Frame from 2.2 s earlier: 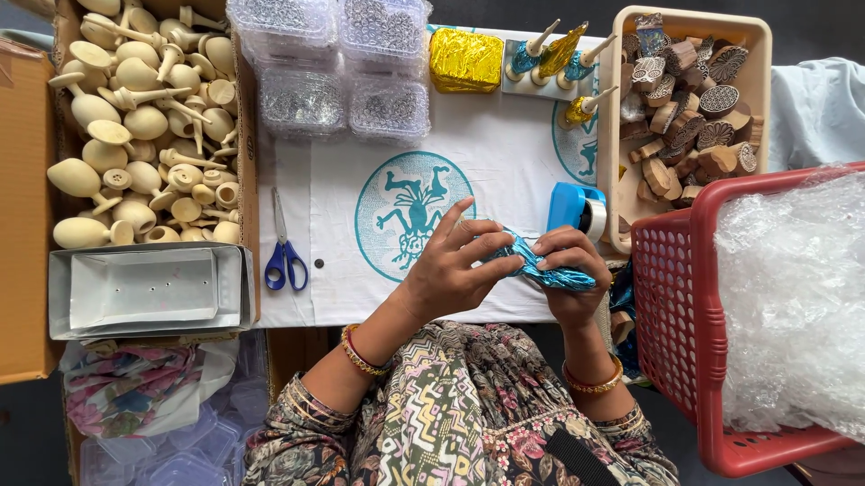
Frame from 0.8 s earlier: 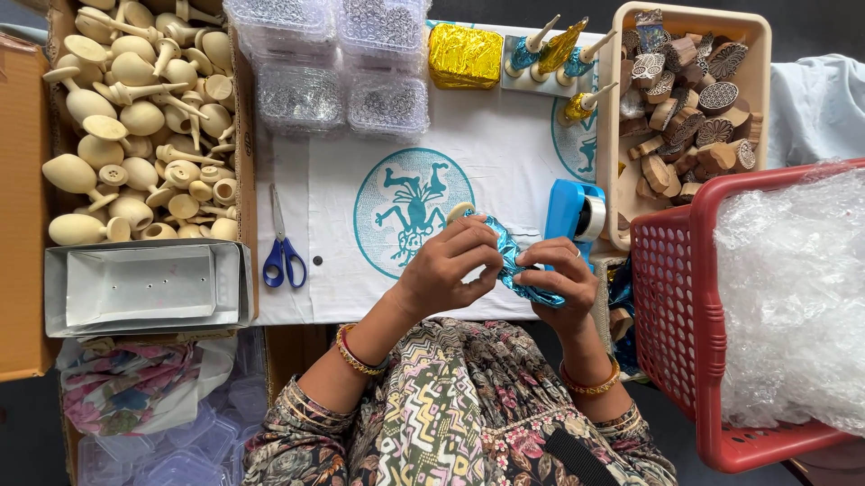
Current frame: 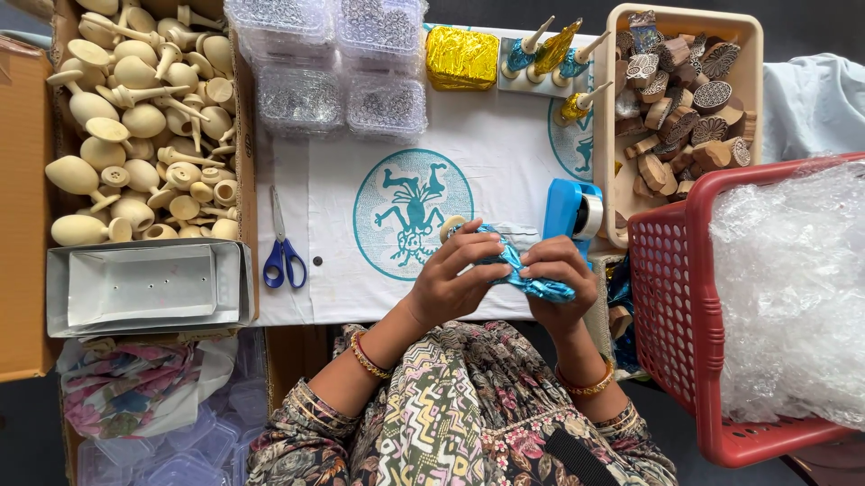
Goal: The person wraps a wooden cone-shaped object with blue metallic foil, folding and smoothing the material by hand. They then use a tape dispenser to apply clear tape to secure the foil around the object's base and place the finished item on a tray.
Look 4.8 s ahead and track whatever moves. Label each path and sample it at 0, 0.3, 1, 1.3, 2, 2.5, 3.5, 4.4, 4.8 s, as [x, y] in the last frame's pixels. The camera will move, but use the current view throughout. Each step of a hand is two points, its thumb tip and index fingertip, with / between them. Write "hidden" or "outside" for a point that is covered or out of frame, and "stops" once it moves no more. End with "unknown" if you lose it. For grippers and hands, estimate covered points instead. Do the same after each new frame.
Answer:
wooden cone wrapped in blue foil: [516, 269] [504, 282] [504, 246] [496, 244] [476, 251] [471, 251] [493, 224] [510, 212] [517, 212]
left hand: [501, 274]/[507, 269] [489, 268]/[489, 272] [488, 248]/[494, 238] [501, 253]/[499, 225] [479, 236]/[478, 224] [472, 235]/[465, 221] [480, 233]/[482, 203] [459, 224]/[467, 204] [466, 223]/[468, 218]
right hand: [509, 272]/[525, 269] [502, 290]/[516, 278] [497, 260]/[508, 246] [499, 245]/[519, 224] [487, 226]/[490, 208] [483, 235]/[478, 225] [498, 226]/[501, 204] [494, 229]/[516, 195] [499, 231]/[514, 199]

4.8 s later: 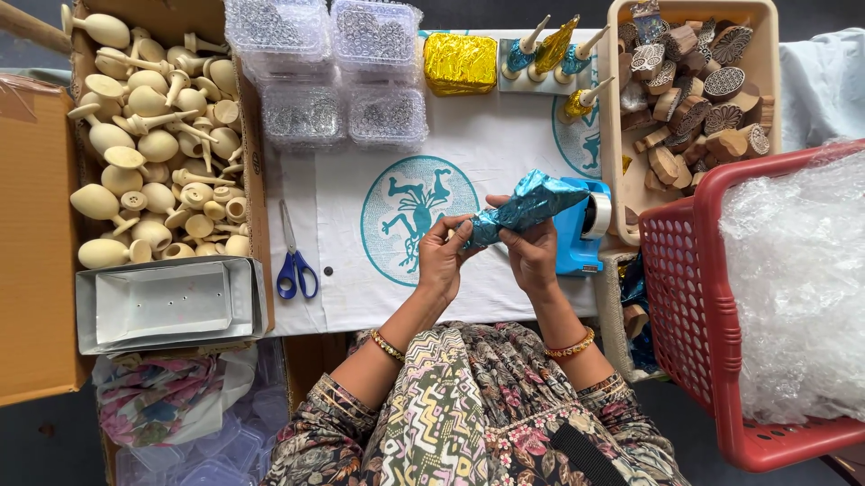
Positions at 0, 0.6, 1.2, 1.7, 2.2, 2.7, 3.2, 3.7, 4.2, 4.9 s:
wooden cone wrapped in blue foil: [519, 211] [526, 223] [504, 217] [488, 229] [484, 248] [485, 258] [465, 243] [464, 229] stops
left hand: [468, 224]/[471, 219] [484, 242]/[476, 213] [462, 223]/[459, 220] [463, 239]/[461, 232] [470, 256]/[469, 234] [459, 233]/[440, 215] [480, 245]/[467, 218] [472, 241]/[475, 221] [465, 240]/[470, 223] [464, 242]/[470, 224]
right hand: [500, 231]/[514, 198] [502, 245]/[529, 194] [549, 232]/[609, 185] [471, 235]/[479, 231] [473, 240]/[475, 224] [472, 223]/[468, 225] [475, 218]/[476, 222] [517, 241]/[517, 239] [588, 268]/[594, 267] [586, 287]/[611, 283]

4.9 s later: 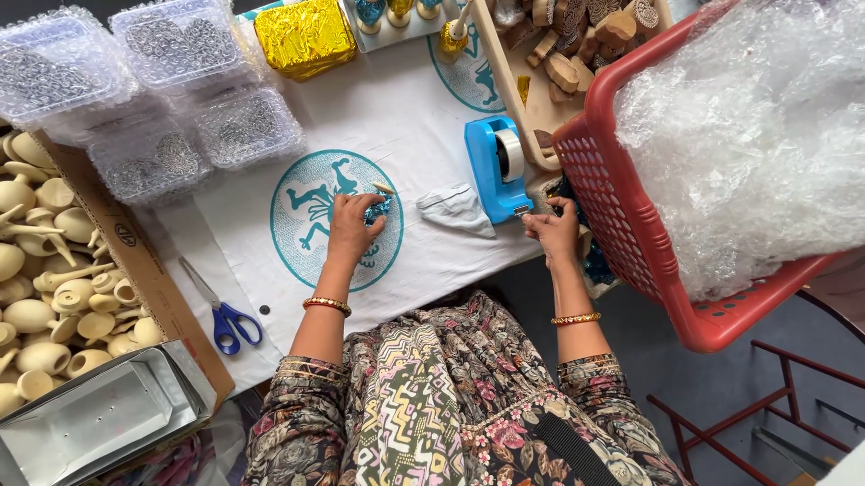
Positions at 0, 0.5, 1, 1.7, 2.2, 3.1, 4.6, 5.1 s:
wooden cone wrapped in blue foil: [374, 211] [373, 208] [371, 207] [335, 210] [329, 212] stops
left hand: [384, 221]/[382, 201] [381, 218]/[380, 201] [376, 218]/[376, 198] [367, 213]/[372, 200] [369, 219]/[370, 204] [364, 214]/[364, 209] stops
right hand: [524, 216]/[548, 202] [511, 227]/[528, 223] [389, 210]/[385, 203] [393, 214]/[393, 208] [390, 214]/[389, 209] [371, 213]/[372, 205] [378, 204]/[376, 195] [379, 210]/[369, 205]

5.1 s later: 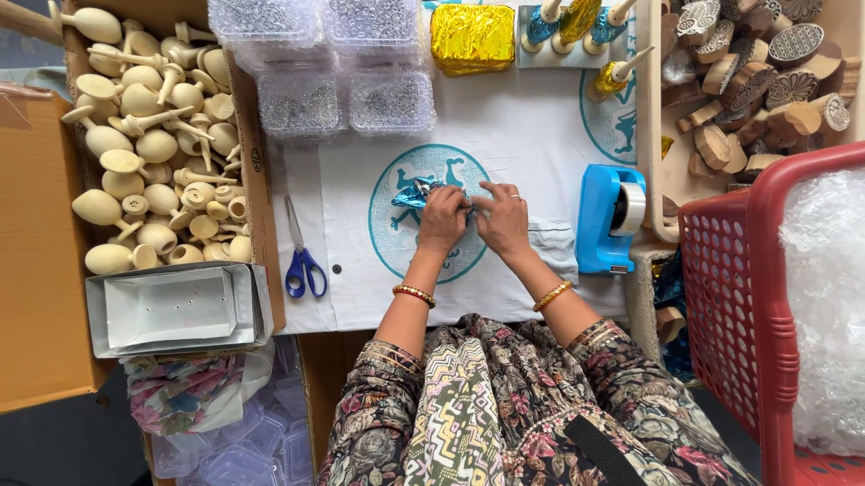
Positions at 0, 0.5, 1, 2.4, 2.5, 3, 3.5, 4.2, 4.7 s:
wooden cone wrapped in blue foil: [427, 196] [426, 196] [428, 199] [458, 190] [460, 190] [462, 200] [451, 209] [457, 189] [460, 190]
left hand: [464, 207]/[464, 205] [464, 203]/[464, 201] [466, 209]/[465, 179] [452, 192]/[455, 174] [447, 183]/[455, 176] [451, 186]/[458, 180] [449, 178]/[446, 176] [470, 206]/[451, 177] [476, 208]/[449, 171]
right hand: [479, 210]/[472, 202] [476, 210]/[470, 200] [472, 214]/[470, 192] [459, 182]/[464, 167] [463, 184]/[464, 173] [464, 184]/[461, 180] [457, 190]/[455, 176] [475, 171]/[470, 171] [474, 180]/[471, 173]

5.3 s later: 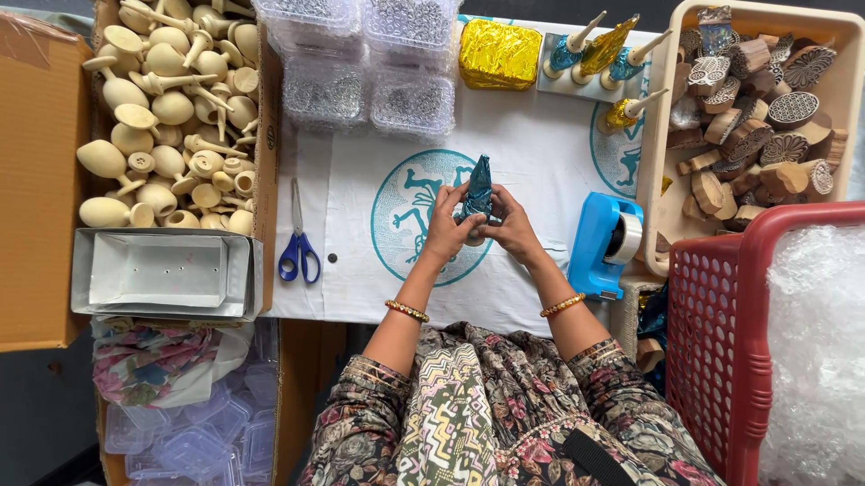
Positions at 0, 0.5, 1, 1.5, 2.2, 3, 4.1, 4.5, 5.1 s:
wooden cone wrapped in blue foil: [477, 197] [483, 194] [484, 196] [478, 216] [476, 224] stops
left hand: [487, 218]/[476, 181] [483, 217]/[473, 193] [479, 223]/[471, 189] [491, 228]/[473, 201] [490, 231]/[471, 208] [470, 231]/[471, 202] [465, 241]/[491, 223] [457, 240]/[488, 220] [474, 243]/[490, 222]
right hand: [471, 236]/[477, 188] [471, 224]/[480, 194] [473, 226]/[485, 184] [478, 230]/[481, 199] [491, 242]/[477, 205] [471, 236]/[480, 207] [471, 242]/[479, 212] [471, 240]/[495, 209] [524, 263]/[529, 246]

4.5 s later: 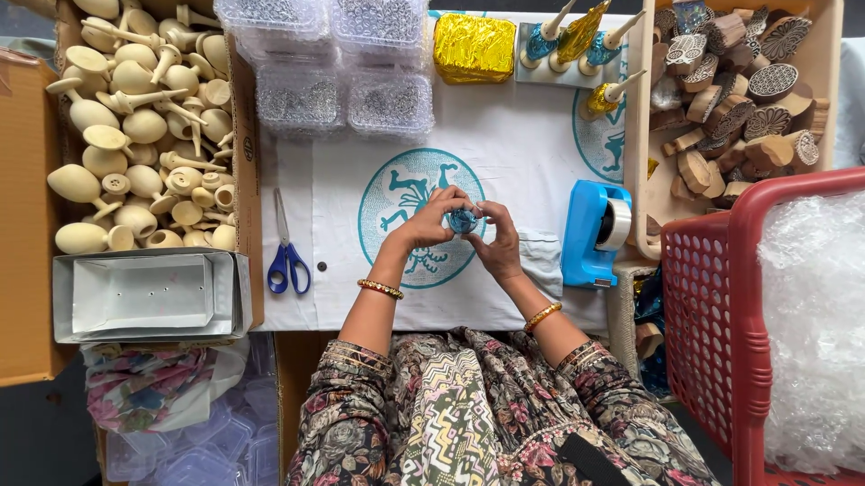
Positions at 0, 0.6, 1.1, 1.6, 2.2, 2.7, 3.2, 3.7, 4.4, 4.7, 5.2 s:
left hand: [446, 237]/[476, 216] [463, 240]/[477, 217] [468, 233]/[477, 210] [468, 231]/[477, 207] [469, 234]/[479, 212] stops
right hand: [460, 237]/[482, 204] [514, 255]/[517, 238] [601, 267]/[609, 261] [608, 275]/[610, 272] [589, 292]/[619, 288] [497, 205]/[494, 203] [488, 220]/[487, 215] [485, 216]/[485, 216] [483, 220]/[490, 195] [482, 219]/[484, 213] [483, 213]/[483, 209]

